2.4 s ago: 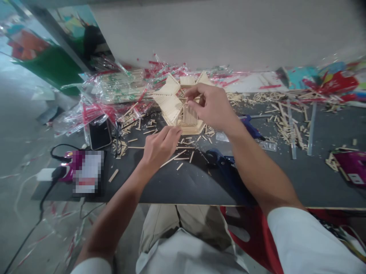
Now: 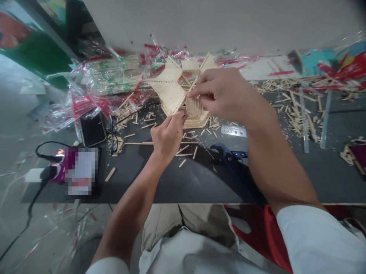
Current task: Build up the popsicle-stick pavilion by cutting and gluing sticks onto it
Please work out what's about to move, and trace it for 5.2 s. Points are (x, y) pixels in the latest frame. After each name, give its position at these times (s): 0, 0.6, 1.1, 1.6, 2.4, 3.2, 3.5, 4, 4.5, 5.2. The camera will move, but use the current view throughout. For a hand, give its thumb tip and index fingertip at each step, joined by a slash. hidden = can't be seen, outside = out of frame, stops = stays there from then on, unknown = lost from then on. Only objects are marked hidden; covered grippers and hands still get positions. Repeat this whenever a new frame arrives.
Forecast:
thin wooden stick: (182, 150) (182, 150) (182, 150) (182, 150) (177, 161) (170, 150) (176, 124) (181, 107) stops
left hand: (184, 115)/(186, 114) (183, 115)/(185, 114) (181, 115)/(185, 114) (177, 134)/(176, 134) (174, 158)/(178, 155) (160, 164)/(163, 160) (170, 141)/(173, 137) (180, 123)/(183, 124) (184, 123)/(184, 123) (183, 117)/(184, 126)
right hand: (197, 99)/(184, 105) (194, 99)/(185, 106) (191, 99)/(187, 103) (219, 97)/(226, 95) (256, 110)/(236, 109) (235, 117)/(235, 117) (222, 106)/(218, 108) (189, 94)/(187, 97) (193, 96)/(189, 99) (191, 99)/(194, 101)

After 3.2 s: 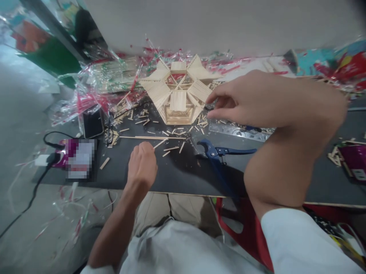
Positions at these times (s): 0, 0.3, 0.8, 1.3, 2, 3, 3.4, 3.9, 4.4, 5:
thin wooden stick: (160, 144) (163, 120) (166, 104) (168, 103) (168, 103) (168, 105) (169, 103) stops
left hand: (148, 157)/(153, 153) (156, 134)/(161, 132) (166, 119)/(170, 121) (169, 120)/(172, 120) (169, 114)/(172, 123) (166, 116)/(170, 126) (168, 112)/(173, 123) (168, 113)/(173, 123) stops
right hand: (211, 114)/(212, 114) (198, 103)/(196, 106) (170, 93)/(172, 96) (175, 94)/(174, 98) (175, 98)/(178, 99) (180, 96)/(177, 98) (180, 96)/(178, 99) (178, 96)/(178, 100) (174, 96)/(176, 100) (179, 96)/(178, 100)

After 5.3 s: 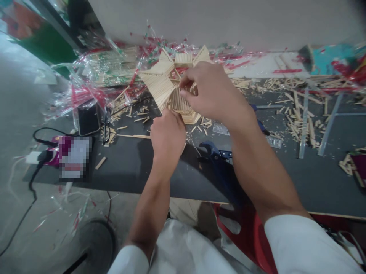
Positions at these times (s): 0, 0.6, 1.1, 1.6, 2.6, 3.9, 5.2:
blue pipe cutter: (219, 157) (219, 157) (219, 157) (219, 157) (212, 167) (203, 163) (195, 187)
thin wooden stick: (170, 99) (172, 99) (172, 99) (165, 124) (187, 147) (192, 150) (175, 193)
left hand: (171, 113)/(175, 122) (173, 113)/(175, 123) (175, 112)/(175, 122) (165, 124)/(164, 119) (183, 156)/(173, 130) (185, 159)/(170, 130) (174, 196)/(156, 169)
right hand: (178, 92)/(178, 97) (175, 92)/(180, 95) (174, 92)/(179, 93) (211, 85)/(209, 82) (216, 178)/(213, 171) (200, 171)/(212, 178) (197, 198)/(214, 209)

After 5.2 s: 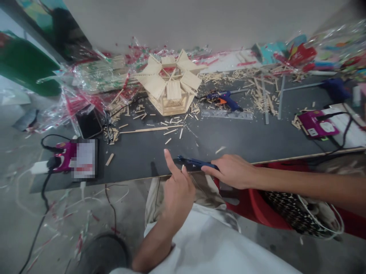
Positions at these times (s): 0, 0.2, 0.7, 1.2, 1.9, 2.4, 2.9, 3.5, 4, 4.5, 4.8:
blue pipe cutter: (197, 163) (197, 163) (207, 147) (204, 148) stops
blue hot glue gun: (225, 99) (225, 99) (225, 99) (225, 99) (225, 99) (223, 98) (243, 63) (180, 56) (178, 58) (177, 60) (179, 56)
thin wooden stick: (183, 167) (181, 165) (177, 161) (173, 157) (183, 123) (165, 119) (161, 119) stops
short cut wooden stick piece: (220, 150) (220, 150) (220, 150) (267, 128) (188, 109) hidden hidden (177, 65) (175, 68) (174, 69) (176, 66)
left hand: (183, 169)/(163, 151) (178, 165)/(161, 148) (177, 158)/(172, 146) (174, 158)/(177, 151) (184, 124)/(187, 108) (167, 125)/(163, 113) (163, 124)/(158, 115) stops
right hand: (200, 168)/(216, 177) (203, 166)/(216, 168) (213, 149)/(217, 134) (269, 130)/(265, 134) (186, 112)/(191, 124) (215, 105)/(229, 99) (231, 77)/(239, 77) (188, 72)/(181, 56) (187, 71)/(170, 51) (188, 71)/(172, 60) (183, 66)/(174, 57)

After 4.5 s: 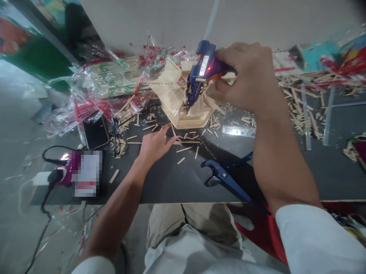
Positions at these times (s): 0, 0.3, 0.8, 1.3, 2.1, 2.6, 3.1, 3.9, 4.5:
blue hot glue gun: (205, 67) (208, 62) (211, 56) (213, 52) (225, 43) (249, 76) (264, 97) (260, 112) (260, 112)
thin wooden stick: (173, 131) (173, 130) (173, 131) (173, 130) (170, 130) (171, 130) (168, 127) (163, 143) hidden
short cut wooden stick piece: (200, 80) (203, 76) (206, 70) (208, 66) (218, 56) hidden hidden hidden (164, 140)
left hand: (175, 138)/(169, 125) (175, 137)/(170, 125) (175, 137)/(169, 124) (174, 136)/(169, 124) (175, 135)/(169, 125) (175, 135)/(168, 124) (173, 133)/(166, 123) (175, 144)/(168, 152) (169, 145)/(166, 153)
right hand: (215, 81)/(196, 66) (211, 75)/(200, 63) (217, 70)/(199, 46) (221, 72)/(211, 52) (226, 68)/(225, 43) unknown

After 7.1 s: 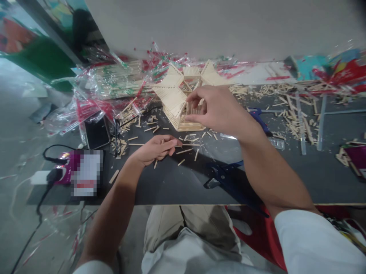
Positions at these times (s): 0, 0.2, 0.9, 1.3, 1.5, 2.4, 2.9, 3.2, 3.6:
left hand: (181, 141)/(181, 146) (181, 141)/(182, 146) (182, 142)/(180, 146) (181, 142)/(181, 146) (181, 141)/(181, 146) (182, 141)/(182, 147) (183, 142)/(182, 147) (182, 141)/(181, 146) (186, 140)/(181, 117)
right hand: (185, 119)/(184, 107) (185, 119)/(185, 109) (186, 120)/(185, 106) (186, 120)/(187, 113) (187, 120)/(186, 113) (185, 119)/(186, 113) (193, 122)/(188, 118) (192, 123)/(185, 124) (194, 120)/(188, 113)

